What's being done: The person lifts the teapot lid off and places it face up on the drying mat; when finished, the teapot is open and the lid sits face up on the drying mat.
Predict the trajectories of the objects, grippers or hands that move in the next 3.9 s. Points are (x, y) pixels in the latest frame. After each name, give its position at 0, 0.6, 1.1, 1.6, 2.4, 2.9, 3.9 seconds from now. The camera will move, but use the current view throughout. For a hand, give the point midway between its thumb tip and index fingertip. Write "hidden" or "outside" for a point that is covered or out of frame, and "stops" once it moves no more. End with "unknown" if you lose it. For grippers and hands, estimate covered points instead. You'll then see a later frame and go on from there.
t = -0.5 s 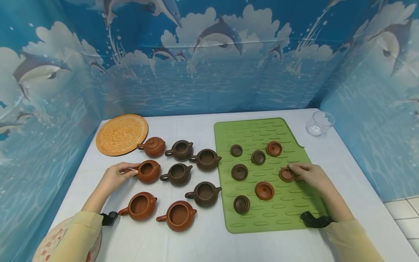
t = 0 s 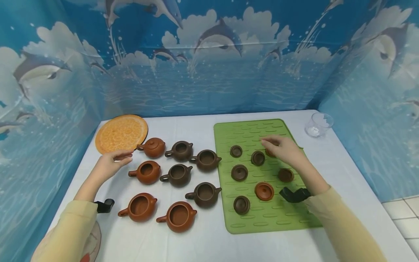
small reddish-brown teapot lid: (153, 143) (153, 143) (153, 143) (152, 144) (150, 141) (210, 147) (300, 199)
left hand: (140, 155) (147, 142) (151, 146) stops
right hand: (266, 140) (172, 136) (158, 141) (158, 146) (161, 140) (218, 145) (307, 193)

